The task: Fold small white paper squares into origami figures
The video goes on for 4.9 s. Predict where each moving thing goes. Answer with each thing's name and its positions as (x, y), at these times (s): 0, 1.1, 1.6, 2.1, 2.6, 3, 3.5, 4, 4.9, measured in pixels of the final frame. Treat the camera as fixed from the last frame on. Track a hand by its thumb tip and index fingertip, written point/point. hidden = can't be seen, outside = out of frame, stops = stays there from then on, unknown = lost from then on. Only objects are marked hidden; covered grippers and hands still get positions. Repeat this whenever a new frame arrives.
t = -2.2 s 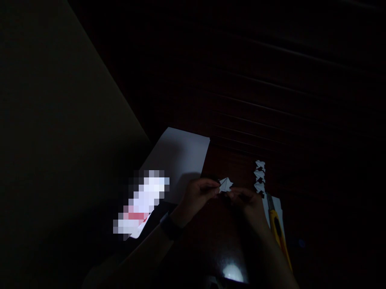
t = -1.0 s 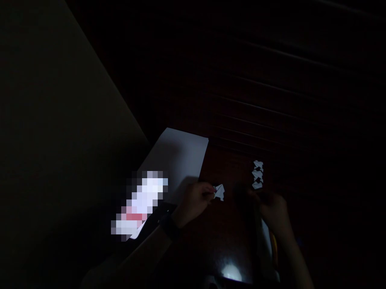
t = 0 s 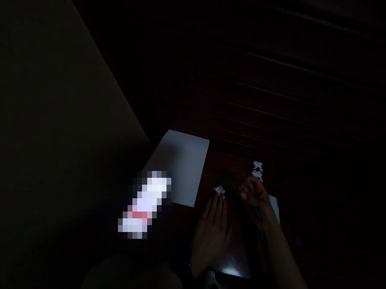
thin shiny ruler: (249, 187) (231, 185) (230, 184) (229, 184) (229, 185) (229, 185) (237, 184) (235, 183) (234, 184)
right hand: (244, 192)/(245, 181) (223, 188)/(223, 193) (222, 187)/(223, 193) (221, 187)/(223, 193) (221, 187)/(222, 192) (221, 188)/(222, 193) (229, 185)/(230, 194) (228, 185)/(230, 194) (226, 185)/(228, 194)

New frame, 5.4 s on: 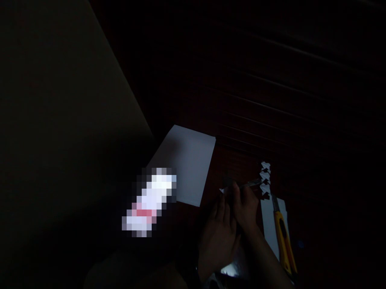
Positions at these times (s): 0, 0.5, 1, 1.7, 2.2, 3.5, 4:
small white origami figure: (224, 191) (224, 191) (224, 191) (227, 194) (226, 196) (242, 166) (247, 164)
thin shiny ruler: (244, 185) (244, 186) (249, 190) (268, 237) hidden (267, 238) (267, 238)
left hand: (242, 234)/(236, 208) (241, 236)/(236, 208) (243, 236)/(235, 209) (241, 235)/(239, 212) (245, 281)/(237, 271) (243, 276)/(235, 270) (240, 281)/(234, 270)
right hand: (235, 187)/(237, 196) (235, 187)/(237, 196) (241, 187)/(239, 188) (272, 238)/(256, 218) (250, 217)/(247, 209) (248, 170)/(240, 157) (255, 167)/(249, 157)

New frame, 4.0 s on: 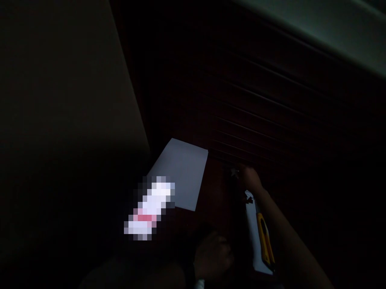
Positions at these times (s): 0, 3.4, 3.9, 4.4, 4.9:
left hand: (231, 270)/(226, 262) (179, 145)/(175, 141) unknown
right hand: (241, 175)/(236, 167) (226, 253)/(224, 262) (225, 253)/(223, 256) stops

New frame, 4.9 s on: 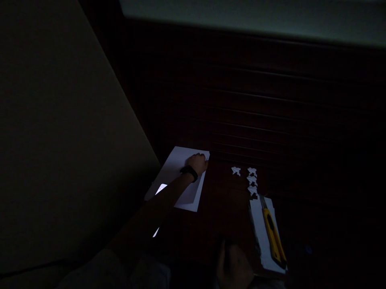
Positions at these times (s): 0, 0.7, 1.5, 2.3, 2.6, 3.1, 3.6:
white paper sheet: (180, 177) (181, 177) (181, 177) (181, 177) (180, 176) (179, 174) (173, 174)
left hand: (208, 161)/(203, 159) (202, 162)/(200, 159) (207, 166)/(199, 166) (202, 166)/(199, 167) (204, 161)/(201, 164) (193, 165)/(190, 169) (179, 182)/(177, 182)
right hand: (225, 247)/(224, 248) (224, 247)/(224, 250) (224, 246)/(225, 251) (224, 246)/(224, 251) (223, 223)/(220, 227) (198, 168)/(199, 173) (192, 164)/(195, 169)

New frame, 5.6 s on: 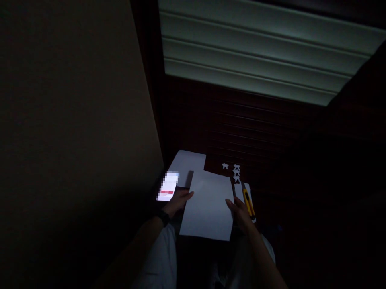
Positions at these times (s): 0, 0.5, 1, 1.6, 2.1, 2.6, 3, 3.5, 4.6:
white paper sheet: (208, 204) (209, 200) (214, 178) (213, 179) (217, 171) (217, 181) (217, 191) (214, 193) (215, 194)
left hand: (195, 192)/(196, 197) (194, 191)/(197, 189) (200, 173)/(203, 170) (199, 169)/(201, 167) unknown
right hand: (230, 200)/(229, 199) (227, 195)/(225, 188) (227, 178)/(226, 174) (227, 177)/(226, 174) (230, 172)/(229, 171) (228, 175)/(224, 167) (222, 171)/(225, 167) (221, 172)/(222, 173) (222, 172)/(223, 174)

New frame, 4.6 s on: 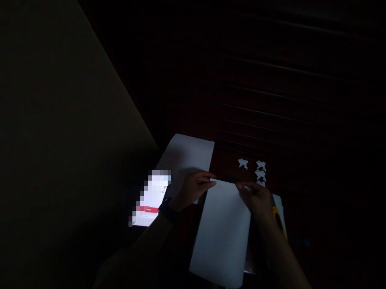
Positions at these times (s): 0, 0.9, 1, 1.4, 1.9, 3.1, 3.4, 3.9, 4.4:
left hand: (216, 183)/(215, 177) (215, 184)/(215, 179) (215, 184)/(215, 179) (216, 185)/(215, 178) (215, 185)/(215, 179) (210, 177)/(210, 174) (209, 175)/(209, 173) (211, 177)/(211, 173) (213, 179)/(212, 173)
right hand: (240, 185)/(240, 185) (238, 185)/(240, 186) (239, 185)/(240, 186) (239, 185)/(240, 186) (239, 185)/(240, 187) (242, 183)/(244, 176) (240, 187)/(237, 184) (247, 181)/(244, 183) (249, 181)/(245, 184)

